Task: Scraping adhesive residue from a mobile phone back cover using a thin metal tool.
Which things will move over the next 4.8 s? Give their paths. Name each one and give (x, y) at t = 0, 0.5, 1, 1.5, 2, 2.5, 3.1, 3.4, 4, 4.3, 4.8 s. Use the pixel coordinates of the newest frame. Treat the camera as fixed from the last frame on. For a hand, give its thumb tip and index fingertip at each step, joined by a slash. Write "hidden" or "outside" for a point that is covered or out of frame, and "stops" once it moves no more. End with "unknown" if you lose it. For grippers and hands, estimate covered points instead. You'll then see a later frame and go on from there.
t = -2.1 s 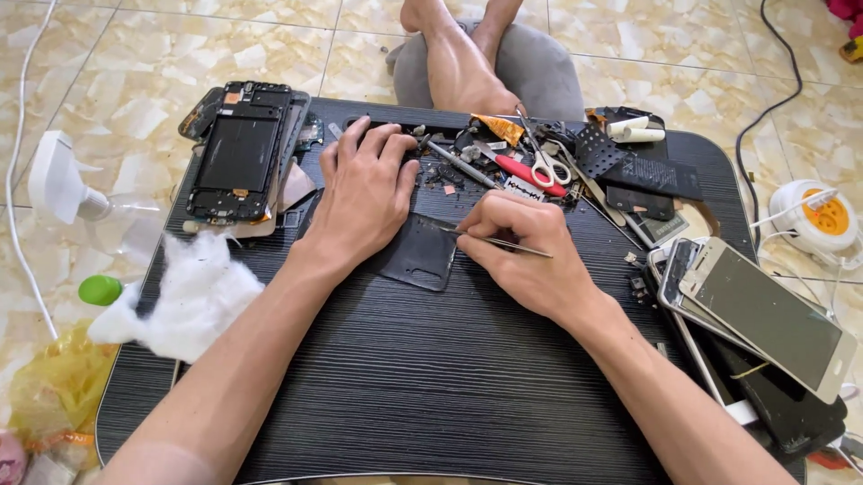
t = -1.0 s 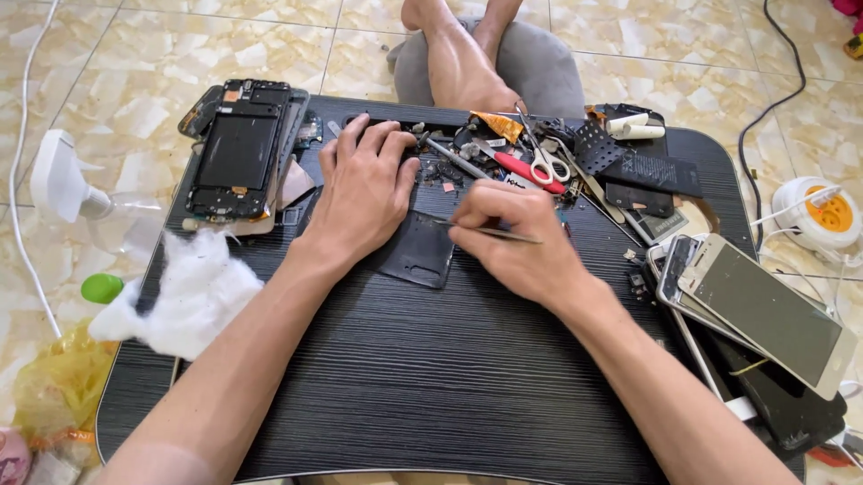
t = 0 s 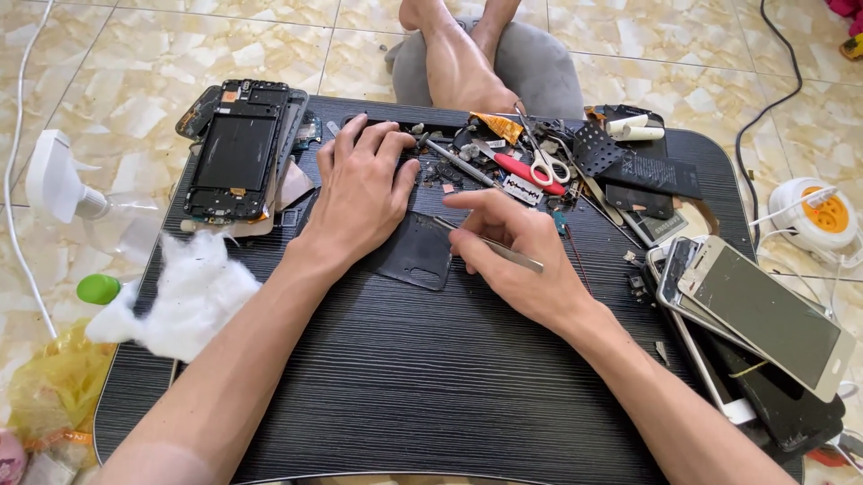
thin metal tweezers: (489, 244) (476, 250) (476, 248) (478, 248) (475, 241) (471, 246) (466, 245) (465, 254) (459, 248) (457, 245) (476, 248)
right hand: (458, 236)/(442, 215) (447, 239)/(464, 252) (446, 237)/(463, 252) (448, 233)/(463, 248) (445, 229)/(460, 247) (440, 234)/(455, 253) (436, 231)/(456, 247) (436, 235)/(455, 253) (434, 232)/(452, 250) (432, 230)/(449, 246) (449, 232)/(467, 250)

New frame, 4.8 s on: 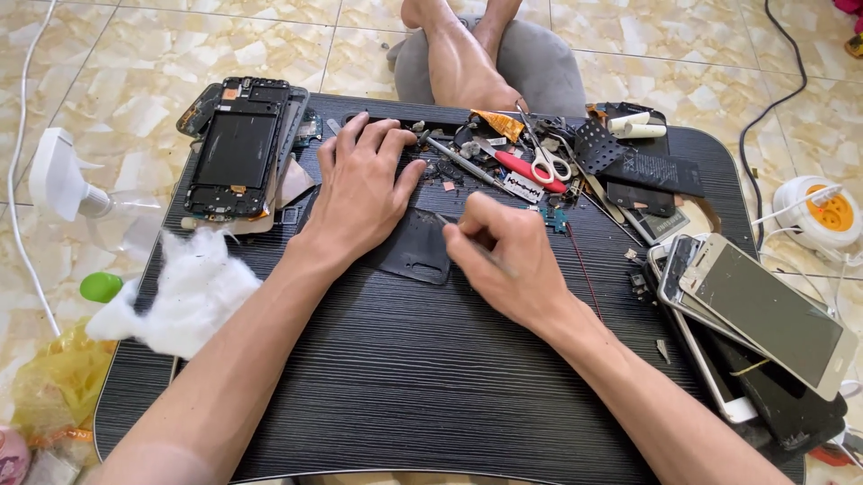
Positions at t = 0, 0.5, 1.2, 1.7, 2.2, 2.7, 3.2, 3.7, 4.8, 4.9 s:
black phone back cover: (382, 236) (383, 237) (413, 226) (427, 250) stops
thin metal tweezers: (476, 245) (484, 249) (497, 224) (506, 221) (501, 224) (494, 233) (503, 226) (506, 225) (502, 226) (489, 238)
left hand: (423, 161)/(413, 138) (419, 162)/(410, 143) (435, 211)/(430, 183) (461, 218)/(436, 188) (469, 229)/(429, 185) stops
right hand: (450, 230)/(467, 248) (458, 229)/(478, 252) (472, 204)/(489, 219) (482, 203)/(493, 215) (478, 206)/(489, 220) (465, 211)/(480, 225) (479, 208)/(492, 222) (483, 206)/(494, 222) (480, 208)/(490, 227) (463, 220)/(478, 238)

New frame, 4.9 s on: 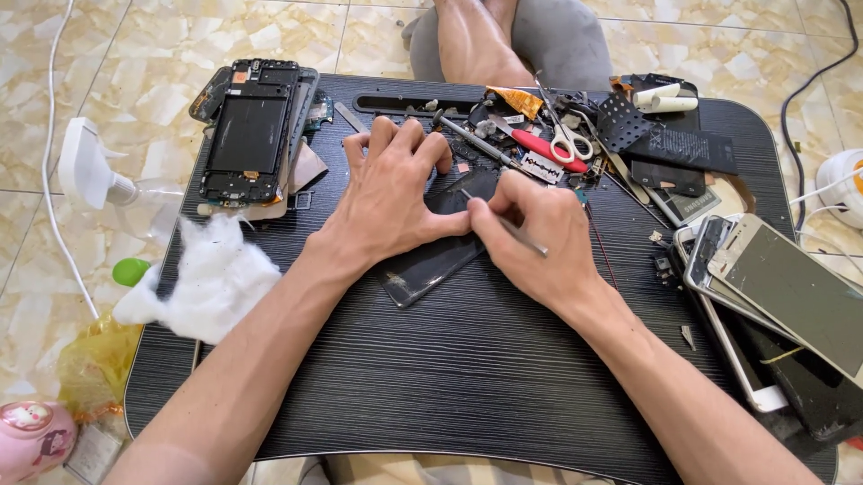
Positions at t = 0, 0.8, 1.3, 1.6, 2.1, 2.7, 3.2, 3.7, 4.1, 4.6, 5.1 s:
right hand: (478, 205)/(494, 224) (488, 201)/(505, 222) (481, 204)/(505, 223) (492, 196)/(509, 216) (489, 192)/(505, 211) (489, 191)/(506, 215) (485, 197)/(506, 219) (478, 201)/(499, 219) (485, 189)/(503, 211) (487, 189)/(503, 211) (480, 195)/(499, 212)

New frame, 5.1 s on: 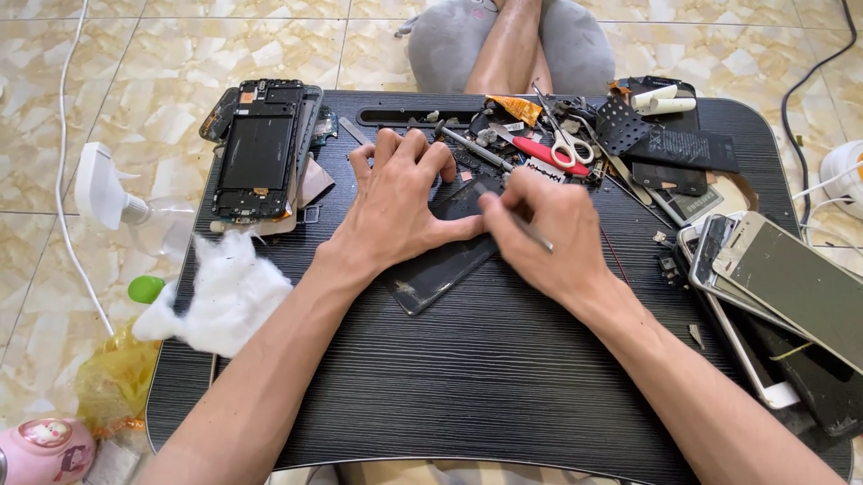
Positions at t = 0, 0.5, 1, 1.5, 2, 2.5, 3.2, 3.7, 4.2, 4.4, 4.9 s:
thin metal tweezers: (516, 220) (516, 225) (560, 200) (546, 220) (501, 236) (496, 243) (492, 246) (513, 220) (511, 225) (519, 215) (543, 203)
small dirty cotton wad: hidden hidden (507, 177) (493, 184) (456, 201) (454, 204) (450, 206) (479, 179) (469, 186) (481, 178) (510, 160)
left hand: (485, 222)/(447, 179) (491, 222)/(448, 182) (465, 181)/(446, 180) (433, 145)/(425, 152) (423, 151)/(428, 148) (423, 152)/(431, 150) (424, 155)/(437, 152) (422, 157)/(435, 152) (426, 156)/(438, 152) (427, 157)/(439, 155) (435, 152)/(444, 153)
right hand: (486, 201)/(504, 217) (483, 208)/(506, 225) (533, 180)/(549, 195) (507, 194)/(524, 214) (473, 218)/(496, 231) (469, 223)/(491, 235) (468, 226)/(488, 241) (487, 203)/(510, 215) (482, 202)/(505, 217) (493, 198)/(515, 209) (515, 179)/(538, 195)

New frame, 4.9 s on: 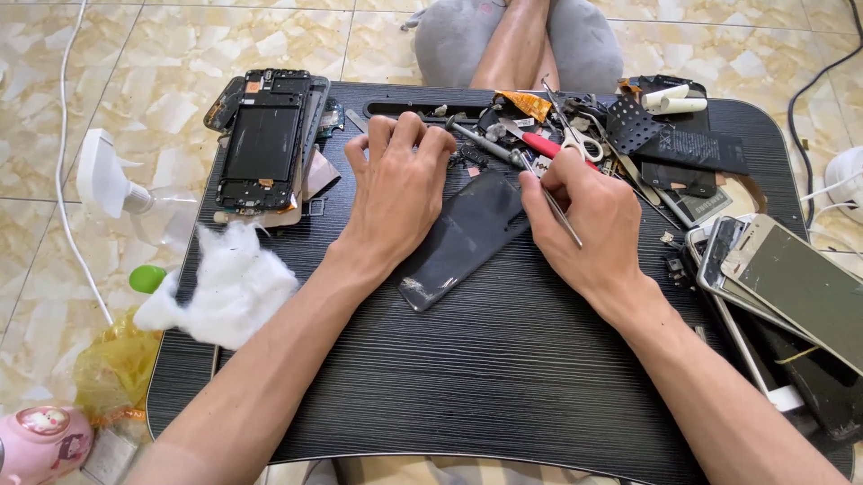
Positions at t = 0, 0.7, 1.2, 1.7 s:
black phone back cover: (452, 238) (466, 228) (476, 200) (489, 193)
thin metal tweezers: (552, 202) (575, 188) (593, 188) (586, 185)
small dirty cotton wad: (519, 158) (531, 151) (545, 140) (542, 140)
left hand: (444, 148)/(452, 149) (502, 244)/(470, 170) (463, 123)/(479, 163) (465, 140)/(486, 131)
right hand: (524, 177)/(547, 194) (549, 163)/(565, 183) (563, 154)/(570, 176) (557, 154)/(568, 151)

